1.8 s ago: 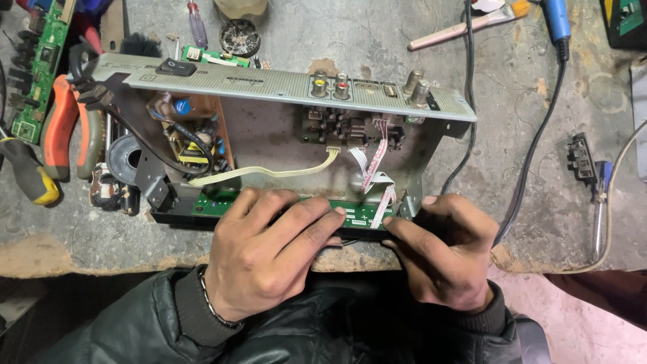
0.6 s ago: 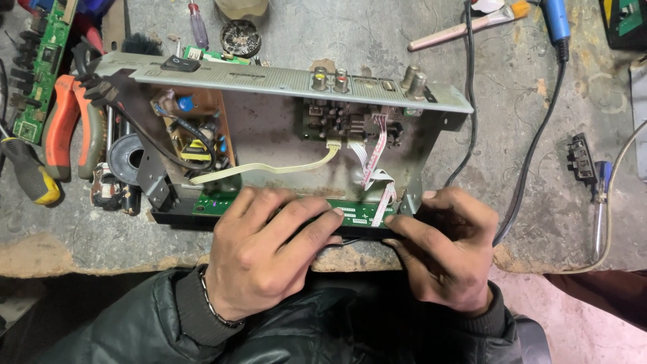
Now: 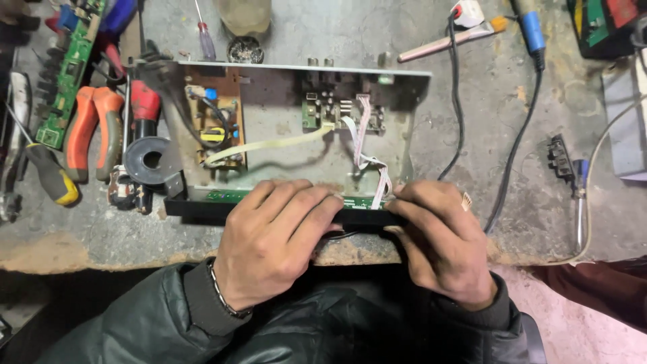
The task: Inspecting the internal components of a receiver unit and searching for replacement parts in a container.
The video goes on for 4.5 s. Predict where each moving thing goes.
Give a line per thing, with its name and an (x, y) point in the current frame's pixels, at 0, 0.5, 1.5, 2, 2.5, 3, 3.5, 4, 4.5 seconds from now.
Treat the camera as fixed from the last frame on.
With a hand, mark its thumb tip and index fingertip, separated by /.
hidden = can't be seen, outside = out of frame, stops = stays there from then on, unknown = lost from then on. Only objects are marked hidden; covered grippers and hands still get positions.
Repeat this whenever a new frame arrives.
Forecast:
open metal receiver unit: (288, 142) (310, 123) (290, 66) (289, 68) (305, 11) (304, 143) (296, 139) (295, 147) (292, 141)
left hand: (345, 219)/(337, 198) (326, 212)/(320, 188) (198, 111)/(236, 95) (200, 105)/(237, 85) (244, 130)/(258, 103) (352, 215)/(332, 200) (340, 199)/(332, 212) (350, 223)/(347, 203) (346, 217)/(346, 207)
right hand: (394, 221)/(393, 204) (415, 215)/(471, 152) (268, 197)/(265, 127) (262, 197)/(256, 135) (326, 222)/(356, 124) (433, 191)/(418, 184) (391, 224)/(395, 215) (389, 232)/(382, 230) (382, 232)/(378, 227)

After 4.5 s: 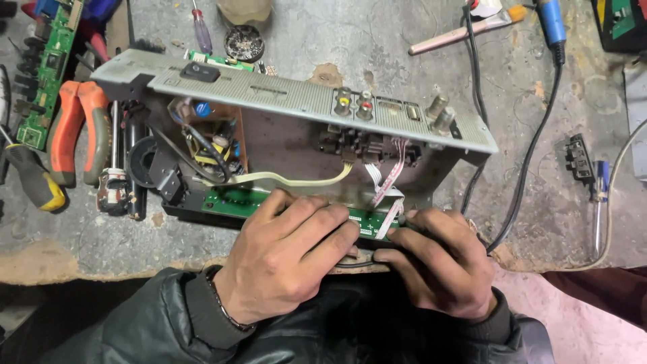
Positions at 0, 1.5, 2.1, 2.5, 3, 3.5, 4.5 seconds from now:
right hand: (390, 249)/(385, 243) (394, 256)/(447, 213) (424, 223)/(435, 204) (424, 222)/(436, 203) (423, 224)/(434, 206) (422, 224)/(434, 211) (421, 225)/(433, 213)

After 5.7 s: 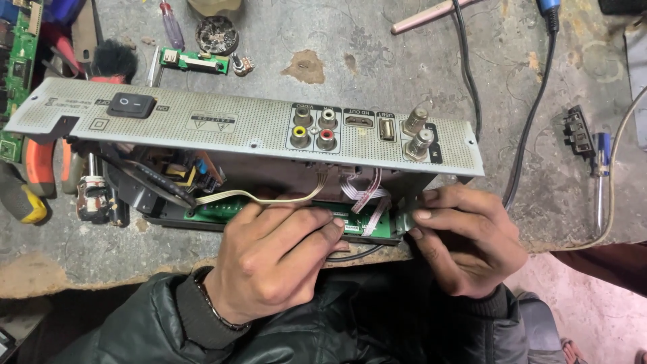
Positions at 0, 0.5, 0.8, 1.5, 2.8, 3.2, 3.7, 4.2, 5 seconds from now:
open metal receiver unit: (265, 160) (270, 147) (271, 142) stops
left hand: (336, 235)/(338, 228) (348, 232)/(342, 217) (343, 232)/(341, 214) (331, 226)/(344, 212) (345, 230)/(344, 212) (347, 229)/(343, 210) (347, 231)/(348, 208) (349, 229)/(347, 207) (353, 229)/(347, 210)
right hand: (414, 219)/(425, 216) (416, 213)/(423, 198) (418, 217)/(403, 209) (409, 225)/(386, 217) (408, 223)/(386, 216) (426, 208)/(408, 203) (427, 203)/(407, 206) stops

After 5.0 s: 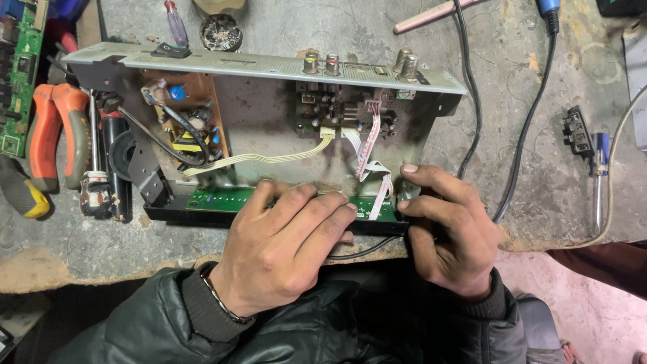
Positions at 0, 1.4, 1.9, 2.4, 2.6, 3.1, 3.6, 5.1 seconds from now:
open metal receiver unit: (275, 138) (277, 139) (272, 143) (276, 142) (271, 145) (265, 143) (237, 140) (246, 142)
left hand: (355, 226)/(349, 207) (357, 228)/(351, 204) (355, 236)/(349, 213) (365, 211)/(344, 181) (366, 192)/(342, 173) (366, 176)/(342, 162) (338, 210)/(327, 204) (350, 217)/(341, 195)
right hand: (428, 206)/(409, 207) (424, 213)/(403, 200) (407, 232)/(407, 204) (424, 206)/(419, 167) (425, 200)/(416, 158) (425, 191)/(418, 149) (397, 195)/(389, 164) (405, 216)/(377, 200)

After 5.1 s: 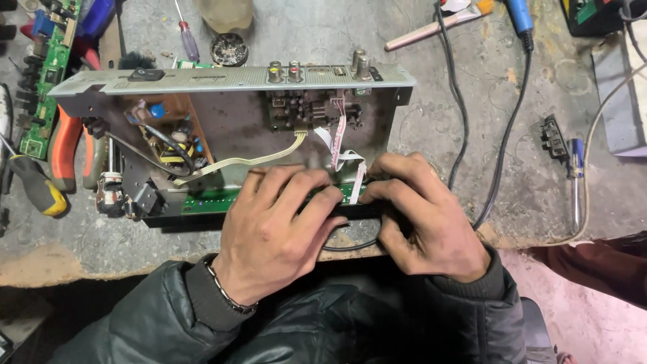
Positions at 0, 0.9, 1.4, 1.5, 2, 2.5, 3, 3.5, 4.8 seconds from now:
open metal receiver unit: (251, 144) (249, 143) (250, 142) (249, 142) (249, 141) (246, 142) (238, 154) (235, 147) (208, 144)
left hand: (344, 212)/(336, 192) (346, 211)/(333, 194) (342, 209)/(323, 202) (342, 209)/(323, 202) (340, 207)/(326, 198) (346, 210)/(328, 188) (343, 207)/(312, 199) (302, 203)/(312, 159) (314, 249)/(329, 220)
right hand: (395, 212)/(369, 197) (382, 211)/(366, 199) (398, 195)/(381, 178) (398, 194)/(382, 175) (396, 204)/(377, 181) (390, 208)/(366, 184) (406, 185)/(381, 164) (389, 181)/(367, 157) outside

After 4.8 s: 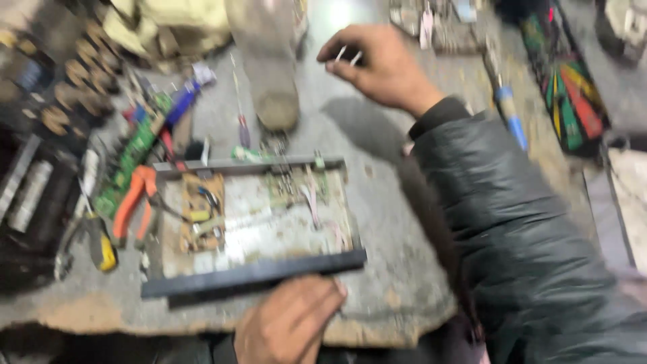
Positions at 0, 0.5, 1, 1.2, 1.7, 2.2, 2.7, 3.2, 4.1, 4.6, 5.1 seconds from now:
clear plastic container of spare parts: hidden outside (317, 32) (342, 65) (415, 192) (419, 283) (422, 291) (423, 292) (419, 295) (421, 292) (419, 288)
white paper strip: hidden hidden outside outside outside outside (447, 276) (471, 261) (430, 193) stops
small flat black part: hidden hidden hidden hidden hidden (421, 276) (421, 276) (421, 276) (415, 270) (487, 205) (469, 187)
right hand: (327, 67)/(322, 61) (286, 31)/(282, 21) (341, 55)/(344, 55) (381, 99)/(378, 97) (441, 259)/(458, 261) outside/(414, 353) (445, 309)/(444, 263) (476, 245)/(472, 223) (430, 255)/(418, 227) (472, 192)/(473, 188) (475, 183)/(463, 171)

